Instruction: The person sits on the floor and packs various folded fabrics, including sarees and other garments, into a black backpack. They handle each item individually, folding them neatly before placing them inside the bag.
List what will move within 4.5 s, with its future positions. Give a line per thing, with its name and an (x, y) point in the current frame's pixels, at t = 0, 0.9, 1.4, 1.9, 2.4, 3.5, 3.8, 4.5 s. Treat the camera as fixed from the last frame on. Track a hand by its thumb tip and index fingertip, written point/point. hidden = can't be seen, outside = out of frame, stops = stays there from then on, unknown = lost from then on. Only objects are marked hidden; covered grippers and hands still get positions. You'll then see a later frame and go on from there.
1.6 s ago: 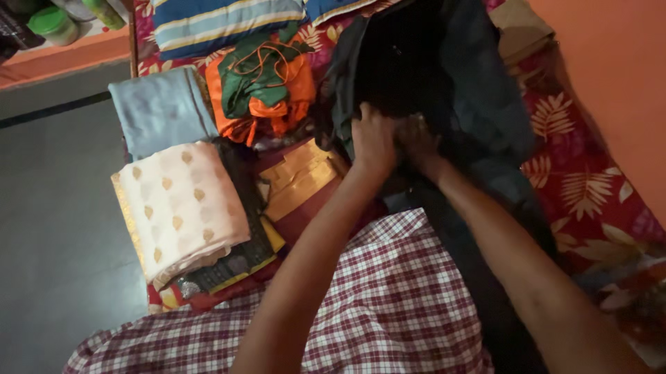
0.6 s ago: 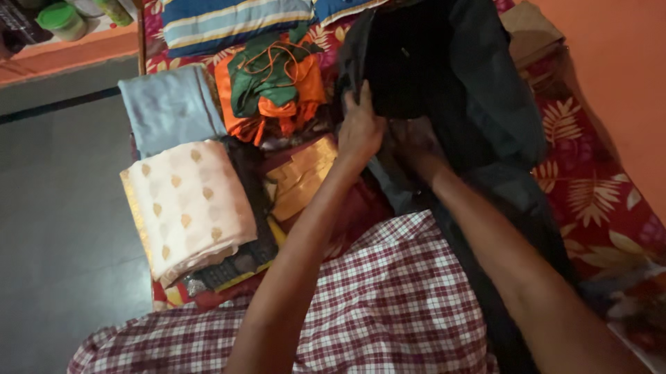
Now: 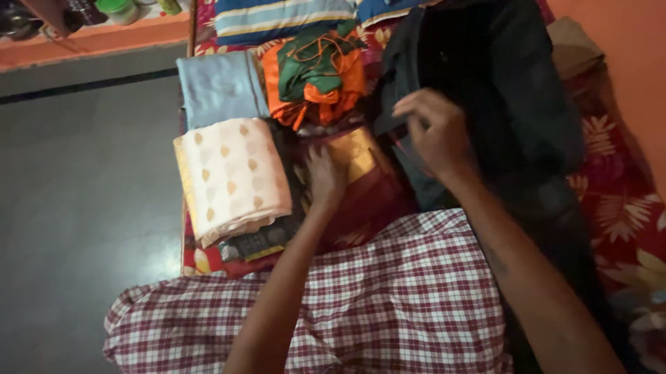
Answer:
maroon saree with gold border: (354, 182) (348, 177) (348, 176) (348, 170) (344, 135) (353, 164) (398, 136) (493, 62)
left hand: (345, 164)/(324, 144) (367, 212)/(361, 171) (359, 209)/(345, 164) (365, 194)/(359, 168) (330, 158)/(320, 133) (299, 155)/(335, 147) (343, 118)/(371, 110) (406, 119)/(391, 81)
right hand: (415, 114)/(403, 113) (362, 160)/(370, 135) (380, 169)/(381, 170) (378, 172)/(380, 165) (370, 146)/(369, 143) (383, 163)/(378, 143) (428, 148)/(428, 110) (502, 64)/(517, 47)

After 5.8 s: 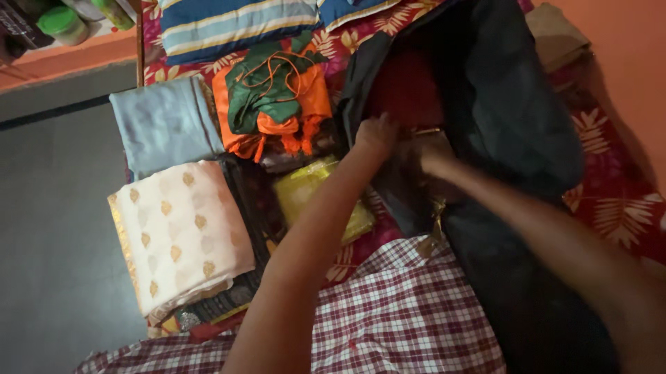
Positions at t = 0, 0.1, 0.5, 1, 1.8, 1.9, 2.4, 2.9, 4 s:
maroon saree with gold border: (406, 93) (405, 92) (400, 92) (403, 92) (398, 91) (400, 87) (403, 91) (399, 118) (399, 118)
yellow folded saree: (317, 197) (317, 197) (317, 197) (317, 197) (317, 197) (317, 197) (317, 197) (317, 197) (332, 213)
left hand: (390, 136)/(392, 130) (392, 133)/(393, 130) (393, 137)/(397, 129) (393, 138)/(400, 130) (397, 138)/(403, 127) (400, 134)/(400, 122) (373, 104)/(376, 86) (226, 183)/(219, 174) (316, 206)/(325, 204)
right hand: (410, 143)/(418, 140) (417, 128)/(426, 130) (407, 124)/(421, 87) (424, 129)/(432, 117) (409, 103)/(407, 93) (406, 104)/(404, 95) (393, 99)/(391, 94) (320, 154)/(314, 156) (358, 204)/(362, 189)

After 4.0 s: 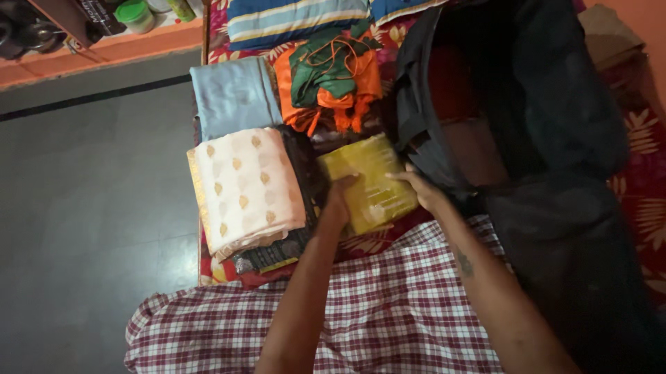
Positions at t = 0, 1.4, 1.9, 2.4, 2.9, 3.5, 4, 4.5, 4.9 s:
yellow folded saree: (368, 184) (523, 97) (478, 128) (477, 139) (476, 138) (473, 130) (480, 138) (489, 142) (489, 142)
left hand: (354, 176)/(361, 176) (502, 86)/(488, 87) (473, 121)/(467, 115) (451, 118)/(444, 125) (452, 129)/(428, 139) (472, 114)/(459, 75) (446, 138)/(434, 93) (286, 150)/(261, 112) (267, 164)/(242, 142)
right hand: (394, 176)/(397, 165) (553, 110)/(537, 101) (491, 142)/(486, 135) (460, 160)/(456, 111) (452, 167)/(438, 124) (449, 139)/(447, 111) (453, 148)/(451, 111) (472, 120)/(489, 82) (470, 71)/(488, 40)

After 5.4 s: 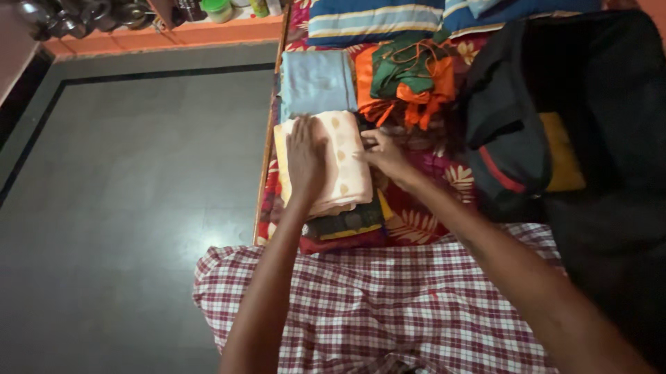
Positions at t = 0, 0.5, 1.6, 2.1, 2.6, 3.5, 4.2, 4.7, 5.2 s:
cream saree with gold motifs: (326, 163) (331, 160) (577, 96) (534, 74) (527, 64) (538, 77) (535, 74) (545, 80) (545, 80)
dark green patterned saree: (347, 219) (347, 219) (347, 219) (347, 219) (347, 219) (347, 219) (347, 219) (347, 219) (333, 176)
black backpack: (562, 114) (562, 114) (562, 114) (583, 108) (586, 99) (596, 100) (574, 115) stops
left hand: (325, 136)/(311, 116) (329, 151)/(310, 134) (551, 104)/(532, 92) (520, 113)/(513, 94) (527, 93)/(519, 60) (541, 103)/(533, 56) (353, 148)/(327, 127) (344, 154)/(322, 135) (325, 172)/(301, 155)
right hand: (355, 153)/(361, 133) (350, 152)/(340, 153) (598, 110)/(576, 108) (542, 79)/(550, 66) (495, 75)/(519, 40) (495, 93)/(508, 63) (512, 105)/(528, 76) (537, 87)/(536, 83) (362, 163)/(370, 138)

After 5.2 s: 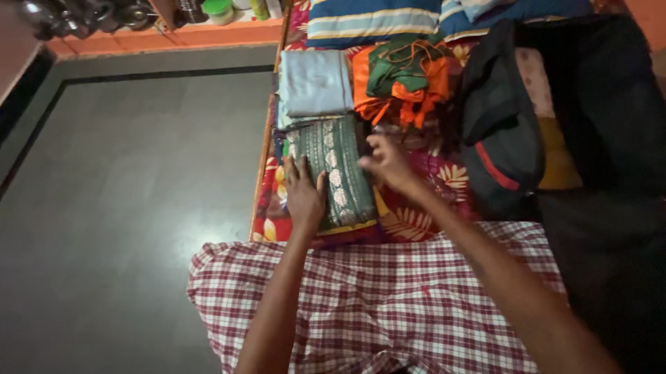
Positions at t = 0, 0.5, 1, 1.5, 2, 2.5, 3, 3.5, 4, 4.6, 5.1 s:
dark green patterned saree: (331, 175) (331, 178) (334, 179) (334, 181) (339, 182) (338, 193) (338, 193) (340, 198) (347, 200) (400, 195) (412, 172)
left hand: (324, 172)/(300, 154) (327, 188)/(296, 179) (332, 193)/(301, 175) (328, 197)/(314, 182) (331, 195)/(327, 189) (328, 198)/(335, 200) (326, 202)/(334, 202) (323, 205)/(330, 205) (335, 207)/(332, 197) (396, 232)/(365, 185) (388, 175)/(374, 137)
right hand: (360, 163)/(368, 139) (346, 186)/(366, 152) (348, 189)/(371, 155) (346, 193)/(370, 156) (354, 193)/(376, 171) (355, 202)/(370, 180) (354, 207)/(372, 177) (355, 206)/(366, 192) (364, 205)/(371, 184) (398, 195)/(379, 197) (437, 178)/(417, 174)

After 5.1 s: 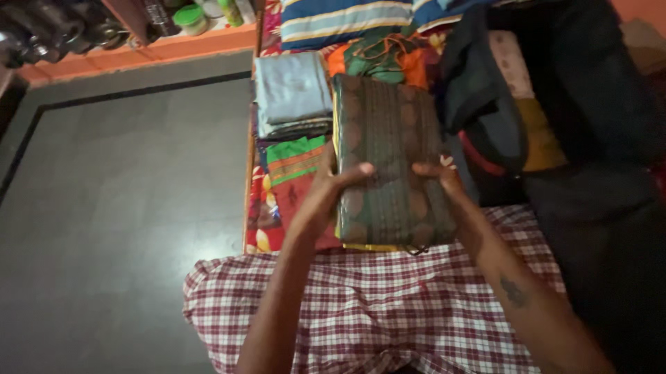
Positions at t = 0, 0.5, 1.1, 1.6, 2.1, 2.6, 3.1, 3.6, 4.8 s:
dark green patterned saree: (391, 163) (612, 68) (588, 67) (560, 71) (556, 74) (546, 58) (544, 64) (549, 68) (545, 62)
left hand: (365, 169)/(350, 132) (324, 170)/(315, 155) (314, 179)/(303, 166) (313, 178)/(303, 163) stops
right hand: (417, 167)/(398, 165) (647, 39)/(589, 27) (585, 75)/(647, 31) (564, 66)/(578, 41) (553, 81)/(582, 41) (531, 62)/(553, 28) (524, 80)/(553, 62) (565, 64)/(554, 85) (539, 59)/(552, 53)

